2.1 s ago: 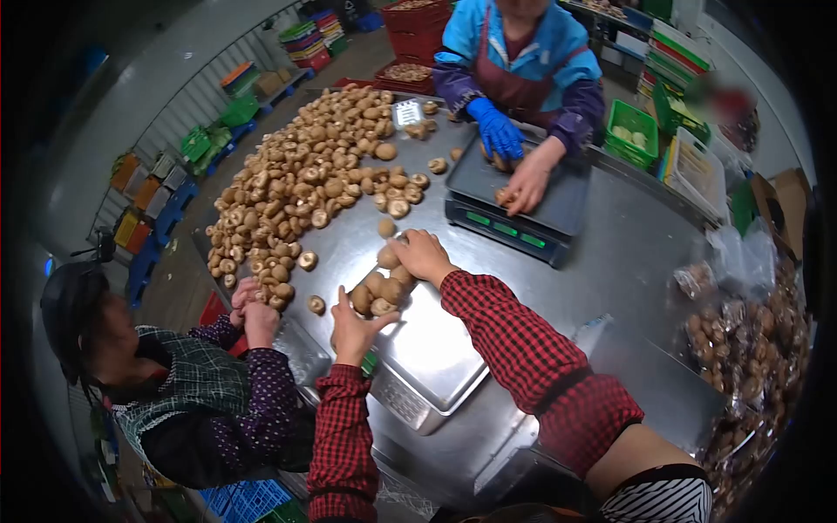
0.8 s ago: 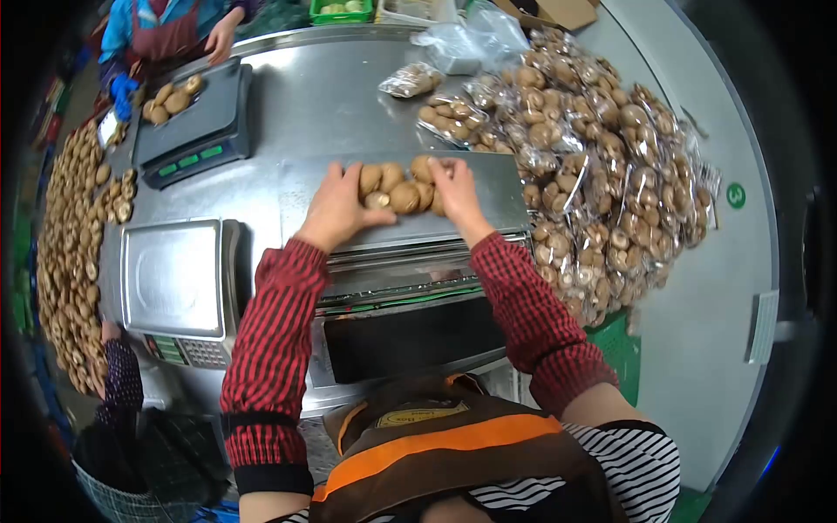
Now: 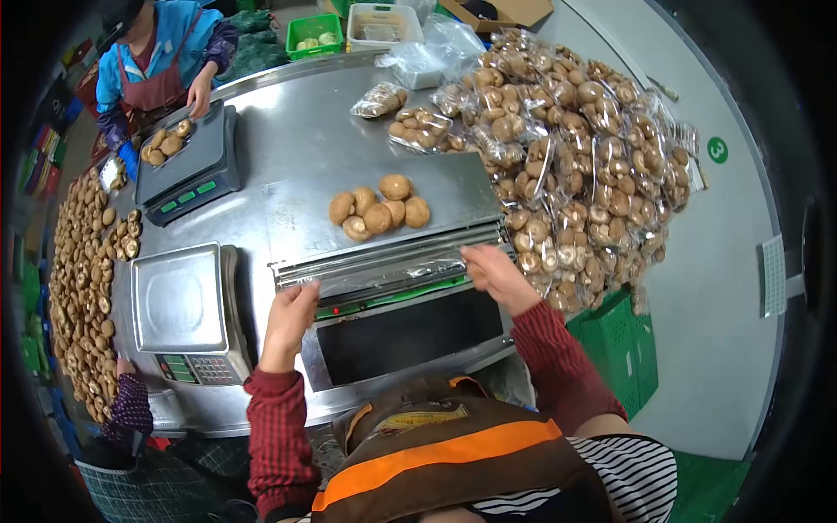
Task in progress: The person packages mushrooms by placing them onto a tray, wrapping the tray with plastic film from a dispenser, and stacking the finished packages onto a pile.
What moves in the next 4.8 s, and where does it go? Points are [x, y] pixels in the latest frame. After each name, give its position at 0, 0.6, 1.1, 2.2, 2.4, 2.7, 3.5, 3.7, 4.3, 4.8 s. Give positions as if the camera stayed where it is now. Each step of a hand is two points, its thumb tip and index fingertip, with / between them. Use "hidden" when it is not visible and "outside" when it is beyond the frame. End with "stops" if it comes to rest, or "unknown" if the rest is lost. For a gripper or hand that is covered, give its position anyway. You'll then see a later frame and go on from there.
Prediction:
clear tray of mushrooms: [378, 209] [374, 210] [379, 213] [435, 352] [446, 366] [419, 413] [429, 84] stops
clear tray of mushrooms: [166, 143] [166, 143] [166, 143] [166, 143] [166, 143] [166, 143] [166, 143] [300, 214] [363, 207] [363, 207]
clear plastic wrapping film: [390, 271] [361, 188] [376, 206] hidden hidden hidden hidden hidden [389, 269] [365, 225]
left hand: [316, 281]/[316, 303] [340, 214]/[322, 193] [332, 230]/[322, 240] [410, 313]/[397, 324] [450, 335]/[444, 343] [411, 387]/[449, 394] [309, 216]/[245, 194] [321, 213]/[265, 187] [298, 277]/[282, 289] [239, 233]/[254, 260]
right hand: [465, 248]/[470, 265] [412, 158]/[402, 170] [428, 179]/[430, 195] [497, 342]/[492, 346] [457, 376]/[449, 375] [487, 367]/[470, 358] [292, 127]/[294, 125] [268, 176]/[277, 175] [460, 240]/[476, 248] [498, 167]/[508, 186]

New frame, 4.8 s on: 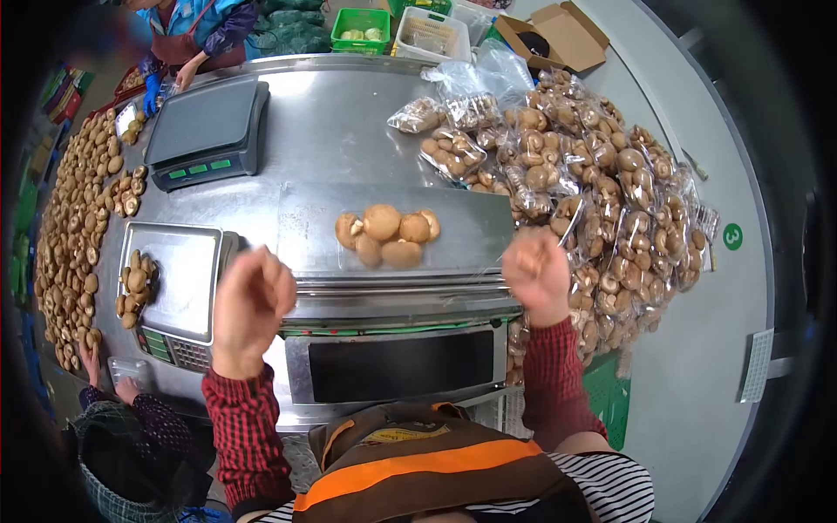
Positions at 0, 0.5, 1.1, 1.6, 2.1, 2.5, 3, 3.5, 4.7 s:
clear tray of mushrooms: [386, 234] [385, 239] [391, 239] [397, 354] [435, 397] [395, 442] [467, 146] [476, 122] [476, 122]
clear tray of mushrooms: [135, 286] [135, 286] [135, 286] [135, 286] [135, 286] [135, 286] [135, 286] [135, 286] [404, 234]
clear plastic wrapping film: [395, 268] [384, 218] [391, 245] [410, 349] hidden hidden hidden hidden hidden
left hand: [254, 246]/[268, 283] [365, 274]/[348, 204] [332, 235]/[338, 252] [342, 351]/[339, 365] [425, 362]/[416, 368] [362, 420]/[404, 443] [290, 294]/[302, 294] [114, 317]/[107, 325] [381, 224]/[364, 213]
right hand: [536, 229]/[542, 251] [441, 193]/[430, 206] [465, 223]/[453, 228] [477, 351]/[472, 360] [456, 405]/[445, 394] [454, 424]/[446, 401] [504, 165]/[503, 155] [173, 240]/[181, 232] [423, 221]/[446, 219]

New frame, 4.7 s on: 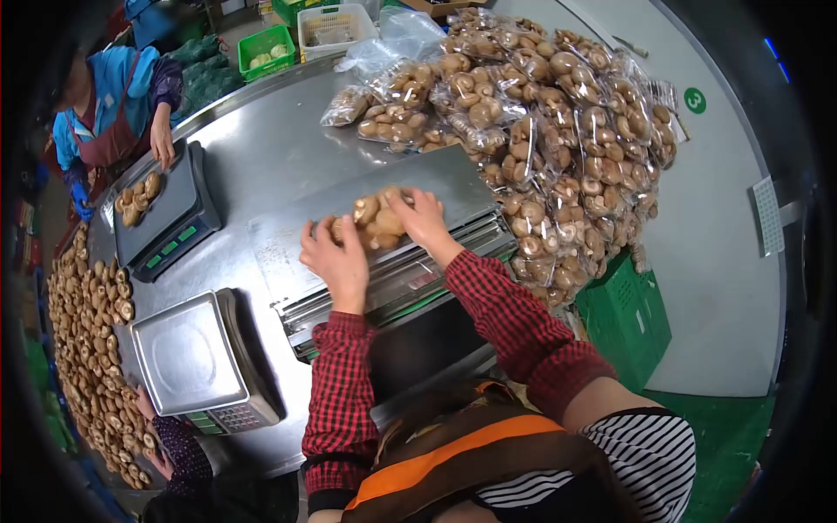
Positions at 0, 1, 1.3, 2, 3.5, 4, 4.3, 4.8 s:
clear tray of mushrooms: [373, 220] [367, 222] [372, 229] [372, 230] [450, 427] [412, 113] [405, 119] [405, 119]
clear plastic wrapping film: hidden [344, 195] [364, 215] [374, 235] hidden hidden hidden hidden
left hand: [347, 219]/[328, 217] [271, 203]/[281, 198] [367, 267]/[319, 215] [322, 252]/[325, 267] [469, 399]/[500, 386] [304, 261]/[331, 252] [250, 317]/[258, 310] [224, 410]/[221, 408]
right hand: [385, 200]/[408, 190] [402, 123]/[387, 128] [391, 163]/[386, 180] [430, 189]/[421, 195] [487, 367]/[466, 364] [445, 89]/[441, 88] [429, 105]/[428, 97] [199, 306]/[201, 304]

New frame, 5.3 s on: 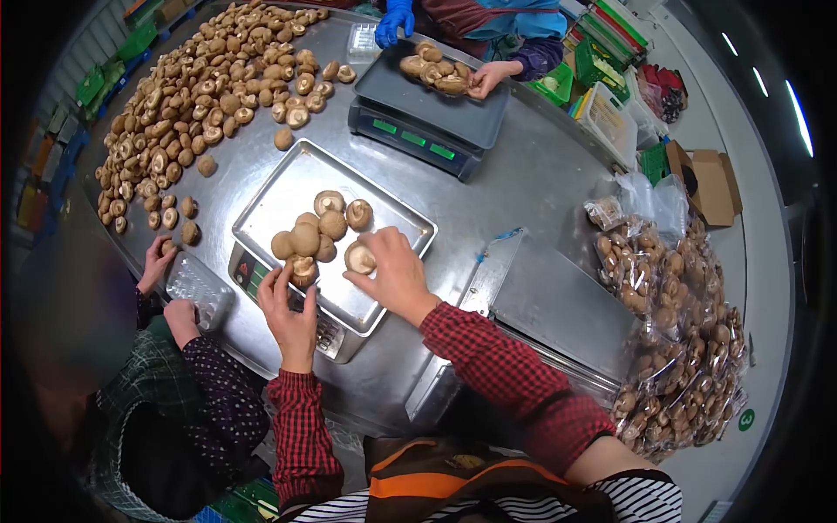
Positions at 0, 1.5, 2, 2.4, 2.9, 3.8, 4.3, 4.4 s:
clear tray of mushrooms: [320, 235] [318, 224] [503, 293] [626, 334] [637, 339] stops
clear tray of mushrooms: [438, 71] [438, 71] [438, 71] [438, 71] [438, 71] [509, 227] [556, 271] [556, 283]
left hand: [307, 288]/[289, 270] [287, 240]/[273, 216] [473, 303]/[464, 262] [625, 345]/[616, 319] [633, 361]/[625, 337] [584, 242]/[552, 220] [565, 282]/[565, 250] [566, 285]/[569, 257]
right hand: [354, 274]/[367, 241] [335, 226]/[369, 187] [549, 322]/[554, 282] [651, 341]/[646, 326] [652, 336]/[650, 324] [655, 320]/[651, 314] [612, 279]/[608, 270] [607, 294]/[604, 284]

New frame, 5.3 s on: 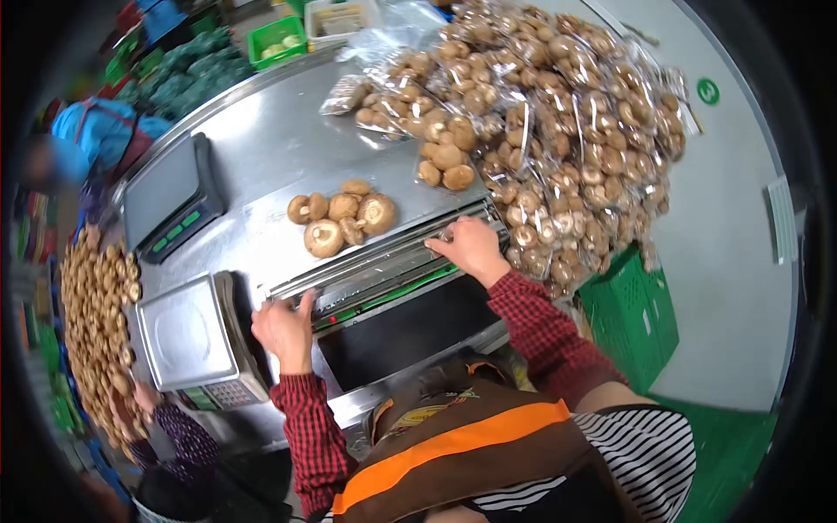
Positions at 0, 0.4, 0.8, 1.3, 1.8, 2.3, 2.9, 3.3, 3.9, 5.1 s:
clear tray of mushrooms: [340, 217] [340, 217] [342, 218] [336, 224] [370, 279] [431, 353] [454, 420] [434, 330] [429, 81] [429, 81]
clear plastic wrapping film: [370, 275] [343, 246] [338, 205] [338, 224] [372, 276] hidden hidden hidden hidden hidden
left hand: [308, 296]/[289, 305] [199, 287]/[210, 315] [318, 241]/[286, 203] [298, 254]/[283, 233] [298, 280]/[305, 300] [366, 336]/[358, 351] [466, 401]/[456, 391] [454, 346]/[458, 325] [470, 185]/[428, 137] [472, 178]/[414, 139]
right hand: [432, 240]/[453, 242] [465, 150]/[463, 170] [364, 155]/[373, 170] [388, 198]/[409, 210] [452, 247]/[439, 259] [510, 333]/[512, 346] [468, 401]/[444, 398] [491, 280]/[477, 277] [442, 95]/[445, 92] [417, 130]/[417, 121]

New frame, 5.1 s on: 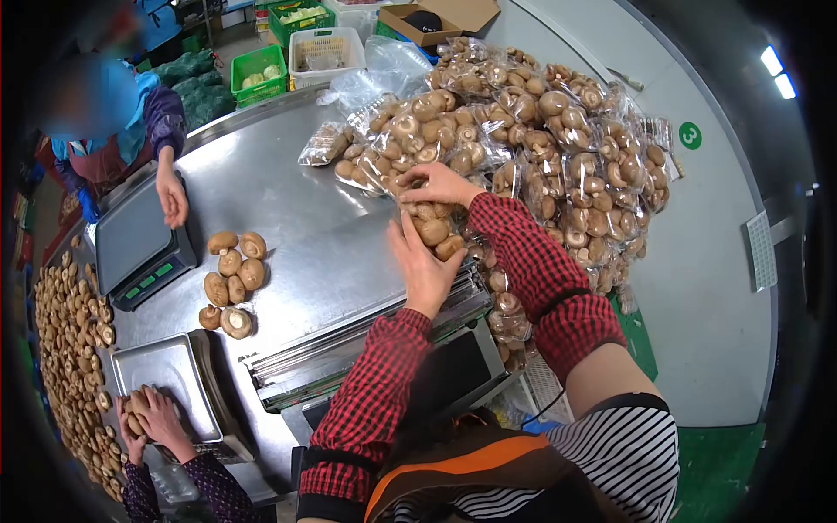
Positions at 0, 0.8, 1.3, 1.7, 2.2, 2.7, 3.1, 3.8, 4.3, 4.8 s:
clear tray of mushrooms: [233, 281] [255, 284] [314, 288] [314, 288] [314, 288] [311, 302] [334, 323] [439, 412] [465, 490] [442, 361]
clear plastic wrapping film: hidden hidden [349, 346] [351, 354] [303, 270] [308, 302] [332, 329] hidden hidden hidden
left hand: [460, 252]/[402, 212] [277, 311]/[219, 283] [251, 357]/[237, 357] [274, 379]/[270, 397] [247, 284]/[245, 266] [278, 344]/[257, 312] [266, 339]/[272, 350] [370, 400]/[362, 407] [453, 475]/[444, 463] [416, 383]/[453, 376]
right hand: [404, 197]/[402, 184] [246, 247]/[244, 236] [423, 290]/[425, 279] [428, 307]/[435, 320] [347, 211]/[342, 220] [351, 251]/[376, 267] [400, 285]/[400, 297] [496, 383]/[501, 389] [444, 466]/[431, 465] [482, 323]/[467, 317]

